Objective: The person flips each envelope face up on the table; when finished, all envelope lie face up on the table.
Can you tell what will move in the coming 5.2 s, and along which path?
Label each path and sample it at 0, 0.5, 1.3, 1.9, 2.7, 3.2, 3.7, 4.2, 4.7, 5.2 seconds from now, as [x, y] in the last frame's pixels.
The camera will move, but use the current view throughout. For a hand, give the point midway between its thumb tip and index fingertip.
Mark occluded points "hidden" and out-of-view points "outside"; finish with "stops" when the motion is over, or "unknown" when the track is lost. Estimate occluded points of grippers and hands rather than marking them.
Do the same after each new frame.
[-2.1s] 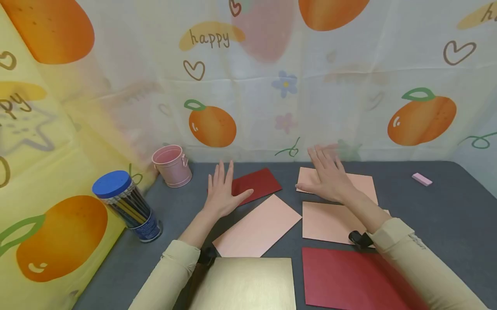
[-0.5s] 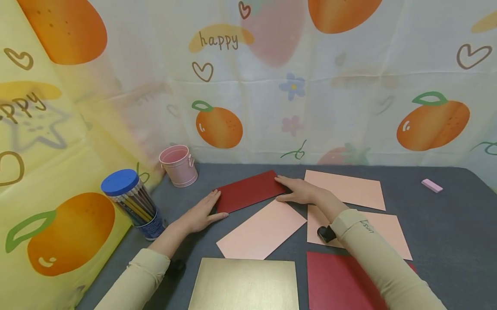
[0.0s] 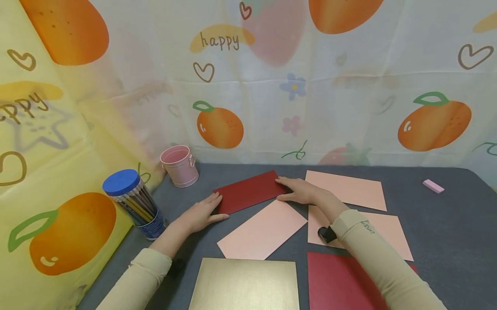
dark red envelope: [251, 191] [250, 192] [249, 190] [249, 185] [246, 178] stops
left hand: [220, 204] [220, 205] [219, 205] [215, 195] [213, 186] [213, 182] [208, 181] [209, 181] [212, 180] [216, 180]

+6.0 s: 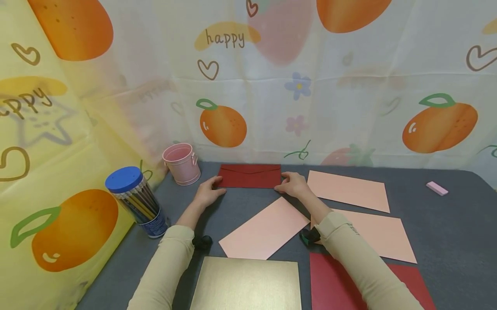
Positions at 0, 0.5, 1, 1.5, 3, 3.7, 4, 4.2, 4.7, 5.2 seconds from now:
pale pink envelope: [265, 231] [265, 231] [265, 231] [264, 231] [262, 227] [261, 225] [261, 223] [261, 222] [262, 219] [261, 215]
left hand: [219, 182] [219, 185] [235, 211] [244, 233] [247, 237] [248, 236] [247, 235] [247, 235] [244, 233] [234, 220]
right hand: [274, 180] [273, 181] [273, 198] unknown

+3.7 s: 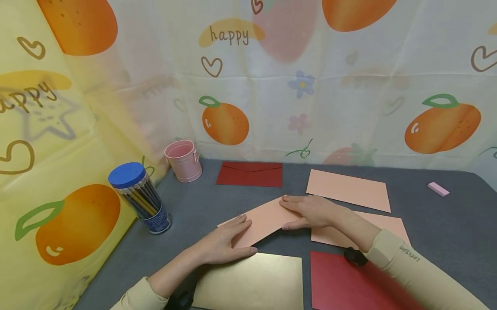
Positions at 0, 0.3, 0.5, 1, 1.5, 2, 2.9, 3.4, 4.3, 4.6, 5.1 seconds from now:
pale pink envelope: [262, 223] [262, 221] [262, 220] [263, 217] [262, 213] [259, 214] [257, 212] [254, 209] [242, 208] stops
left hand: [249, 233] [249, 233] [248, 233] [245, 230] [236, 218] [231, 210] [217, 214] [213, 204] [202, 199] stops
right hand: [277, 213] [277, 213] [277, 213] [280, 216] [284, 208] [286, 212] [288, 213] [285, 211] [272, 206] [271, 200] [271, 199]

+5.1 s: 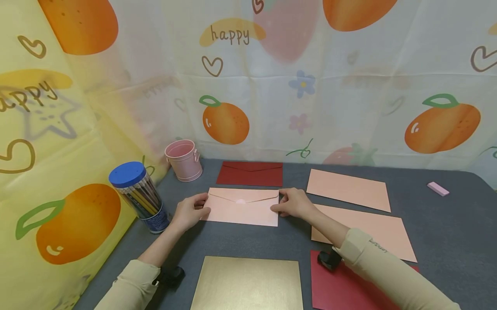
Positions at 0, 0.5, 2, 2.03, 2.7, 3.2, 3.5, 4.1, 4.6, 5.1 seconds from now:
gold envelope: [249, 287] [249, 287] [249, 287] [249, 287] [249, 287] [252, 289] [253, 289] [253, 285] [252, 270] [250, 250]
left hand: [204, 201] [207, 202] [227, 219] [228, 221] [231, 277] [228, 284] [228, 285] [223, 284] [217, 272] [212, 245]
right hand: [271, 198] [271, 197] [274, 204] [274, 205] [274, 258] [280, 290] [281, 290] [282, 289] [282, 276] [282, 252]

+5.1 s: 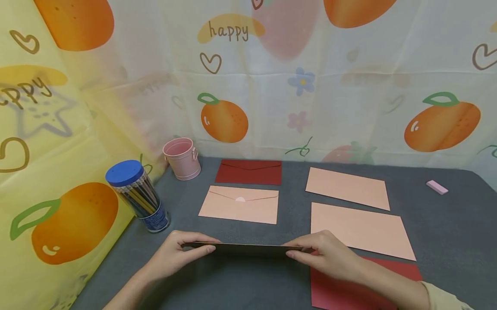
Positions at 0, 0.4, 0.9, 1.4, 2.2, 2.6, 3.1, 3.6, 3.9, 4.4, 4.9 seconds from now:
gold envelope: [248, 250] [246, 245] [240, 247] [226, 252] [226, 255] [227, 256] [228, 258] stops
left hand: [211, 244] [203, 230] [199, 217] [190, 221] [191, 229] [192, 230] [193, 233] [208, 232] [228, 233] [277, 218] [306, 196]
right hand: [281, 251] [280, 241] [275, 236] [260, 243] [260, 242] [261, 242] [262, 242] [284, 230] [299, 225] [335, 202] [360, 194]

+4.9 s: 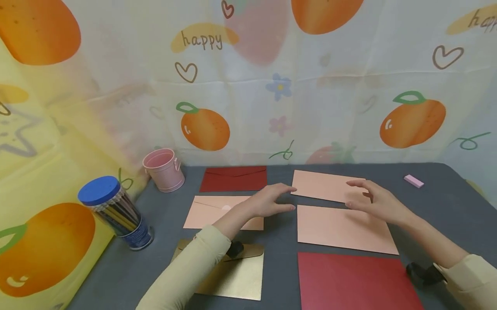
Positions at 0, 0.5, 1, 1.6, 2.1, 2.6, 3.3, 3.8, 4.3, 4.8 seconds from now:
pale pink envelope: [330, 187] [330, 187] [330, 187] [331, 184] [330, 179] [321, 179] [320, 181] [318, 177] [312, 175] [310, 175]
left hand: [290, 199] [298, 186] [299, 187] [300, 187] [297, 178] [289, 171] [280, 181] [277, 180] [272, 177] [272, 179]
right hand: [341, 193] [348, 191] [349, 193] [351, 195] [354, 185] [348, 178] [346, 188] [340, 187] [338, 182] [336, 179]

